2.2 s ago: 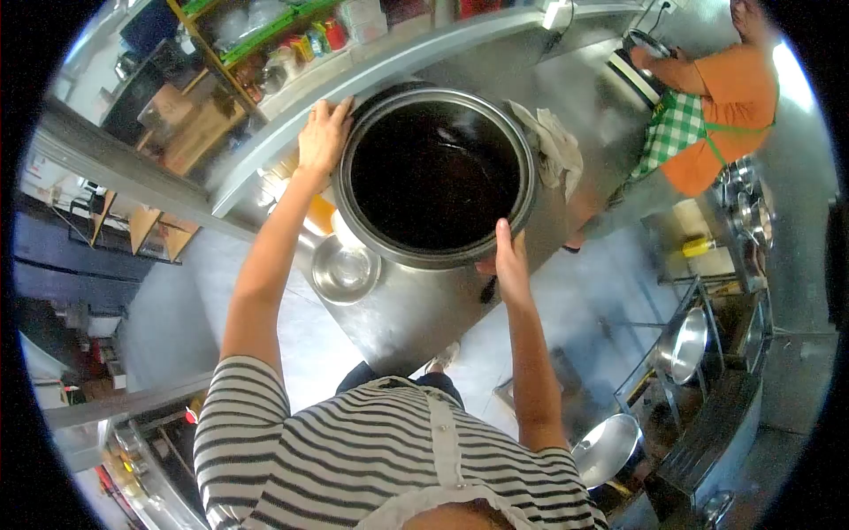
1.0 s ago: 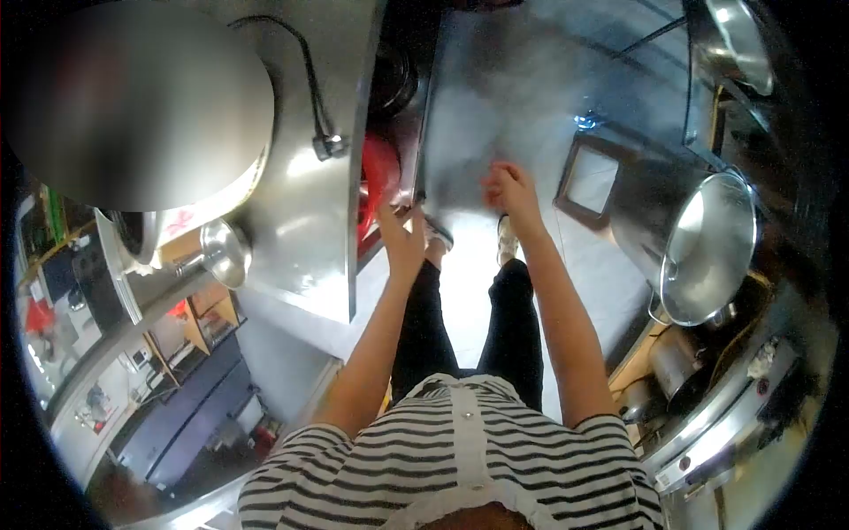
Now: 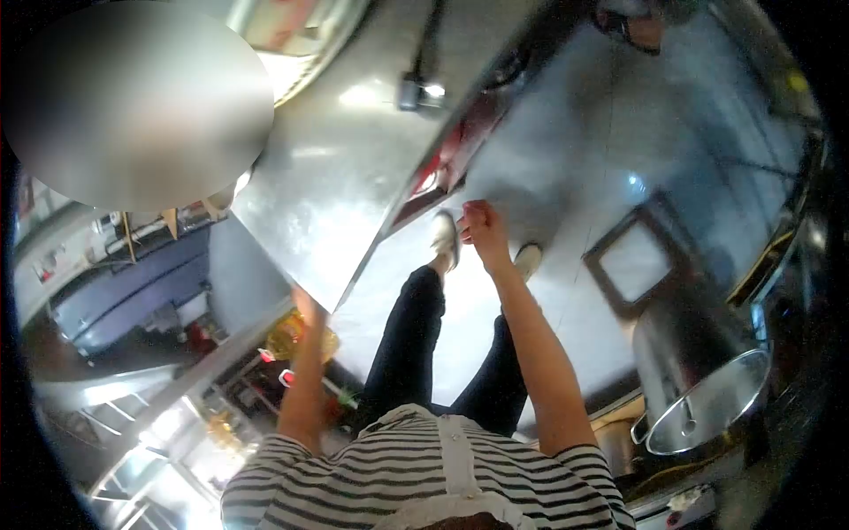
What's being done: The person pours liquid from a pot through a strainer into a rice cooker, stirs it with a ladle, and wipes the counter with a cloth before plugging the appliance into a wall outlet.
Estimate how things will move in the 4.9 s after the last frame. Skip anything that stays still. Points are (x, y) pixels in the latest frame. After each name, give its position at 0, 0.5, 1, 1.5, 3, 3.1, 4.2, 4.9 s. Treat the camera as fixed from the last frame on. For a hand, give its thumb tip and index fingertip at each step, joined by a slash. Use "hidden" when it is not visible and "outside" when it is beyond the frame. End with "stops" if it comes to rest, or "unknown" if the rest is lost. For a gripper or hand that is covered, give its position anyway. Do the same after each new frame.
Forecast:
metal mesh strainer with long wire handle: hidden hidden hidden hidden hidden (219, 233) (253, 280) hidden
left hand: (330, 276)/(320, 266) (322, 198)/(316, 188) (295, 189)/(300, 181) (323, 209)/(329, 197) (240, 227)/(244, 228) (218, 244)/(224, 244) (268, 387)/(280, 386) (205, 503)/(207, 491)
right hand: (470, 206)/(463, 208) (434, 215)/(437, 207) (335, 267)/(345, 261) (346, 227)/(357, 217) (327, 238)/(333, 218) (343, 239)/(351, 221) (264, 379)/(273, 373) (148, 490)/(125, 444)

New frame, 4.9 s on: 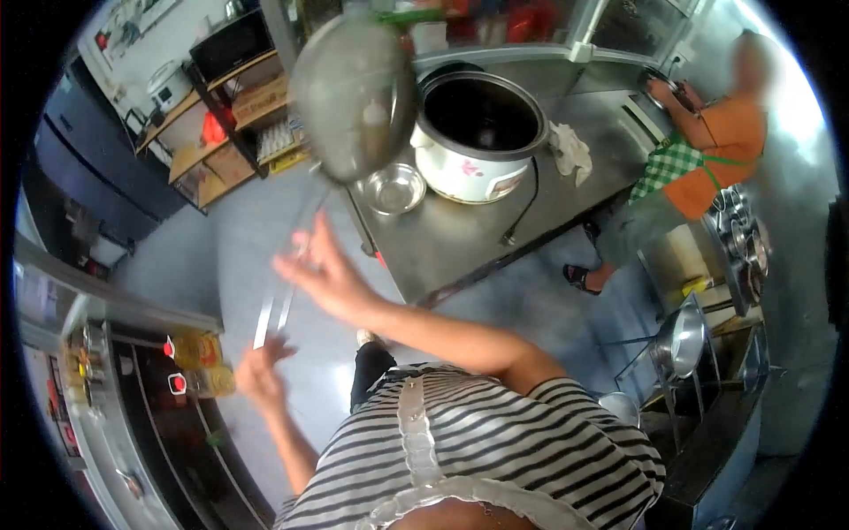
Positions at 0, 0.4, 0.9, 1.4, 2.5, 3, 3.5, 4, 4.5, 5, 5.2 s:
metal mesh strainer with long wire handle: (352, 101) (489, 71) (490, 90) (489, 87) (480, 81) stops
left hand: (257, 348)/(272, 339) (448, 192)/(448, 189) (488, 185)/(495, 190) (497, 183)/(504, 193) (468, 134)/(460, 134) stops
right hand: (292, 256)/(312, 216) (480, 143)/(470, 136) (486, 148)/(475, 149) (497, 152)/(483, 153) (503, 148)/(490, 147) stops

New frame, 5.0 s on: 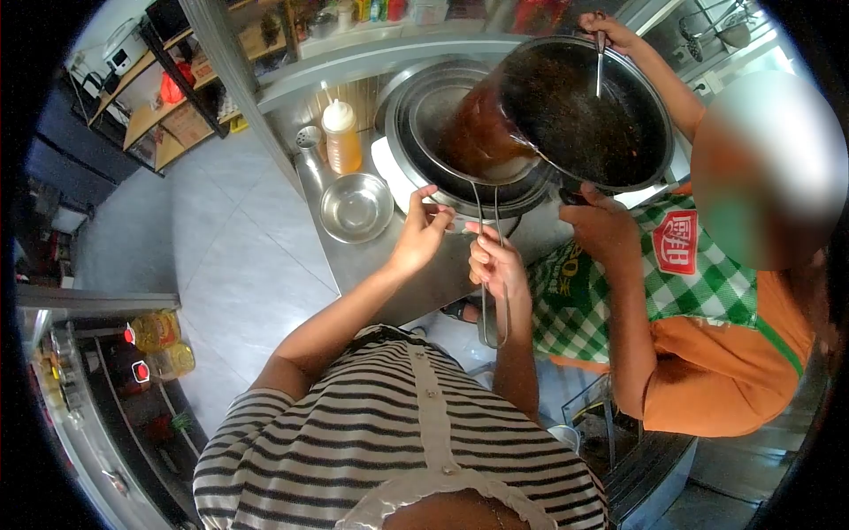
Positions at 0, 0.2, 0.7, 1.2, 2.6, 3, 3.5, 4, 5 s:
metal mesh strainer with long wire handle: (468, 130) (469, 130) (469, 132) (468, 132) (487, 128) (487, 128) (490, 128) (492, 132) (487, 142)
left hand: (449, 212)/(434, 192) (450, 211)/(434, 191) (450, 211)/(435, 191) (450, 211)/(434, 190) (456, 208)/(442, 192) (456, 210)/(442, 193) (449, 217)/(434, 199) (447, 221)/(435, 203) (441, 233)/(430, 214)
right hand: (484, 236)/(469, 225) (483, 236)/(469, 226) (482, 240)/(468, 229) (482, 239)/(468, 228) (492, 240)/(476, 229) (493, 240)/(477, 229) (495, 242)/(479, 229) (493, 245)/(478, 232) (485, 254)/(472, 239)

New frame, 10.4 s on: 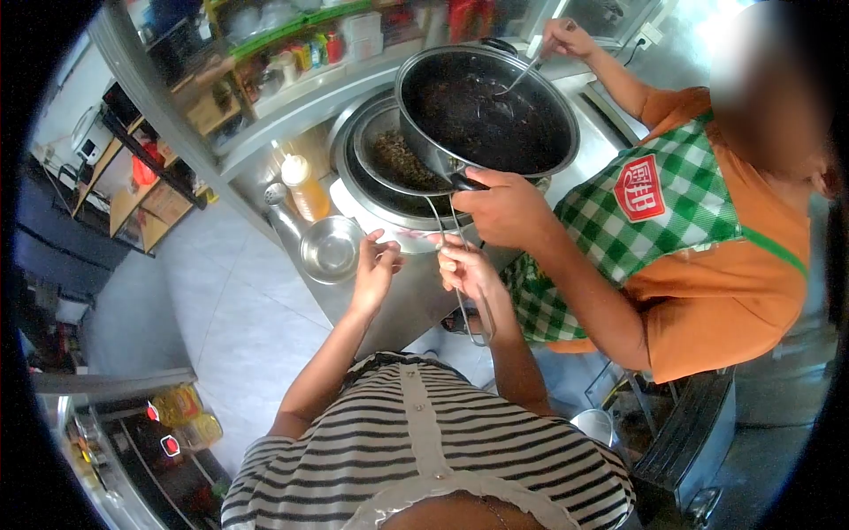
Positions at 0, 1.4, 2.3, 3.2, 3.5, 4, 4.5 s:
metal mesh strainer with long wire handle: (399, 154) (391, 154) (405, 149) (410, 140) (408, 139) (404, 137) (399, 137)
left hand: (394, 246)/(383, 233) (392, 245)/(382, 233) (391, 243)/(380, 232) (396, 236)/(384, 227) (394, 234)/(383, 224) (393, 230)/(382, 222) (393, 226)/(382, 218)

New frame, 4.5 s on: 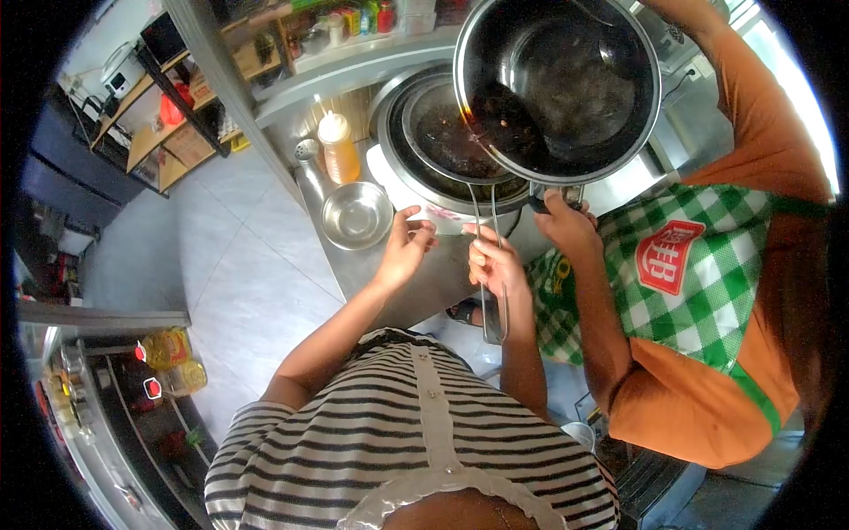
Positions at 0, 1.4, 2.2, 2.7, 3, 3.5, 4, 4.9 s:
left hand: (430, 224)/(419, 210) (426, 232)/(414, 214) (419, 229)/(411, 213) (416, 235)/(406, 220) (417, 238)/(406, 222) (417, 235)/(406, 218) (420, 231)/(410, 215) (414, 236)/(403, 218)
right hand: (479, 241)/(465, 228) (475, 247)/(461, 234) (468, 251)/(457, 234) (460, 258)/(449, 240) (459, 258)/(449, 239) (464, 250)/(454, 231) stops

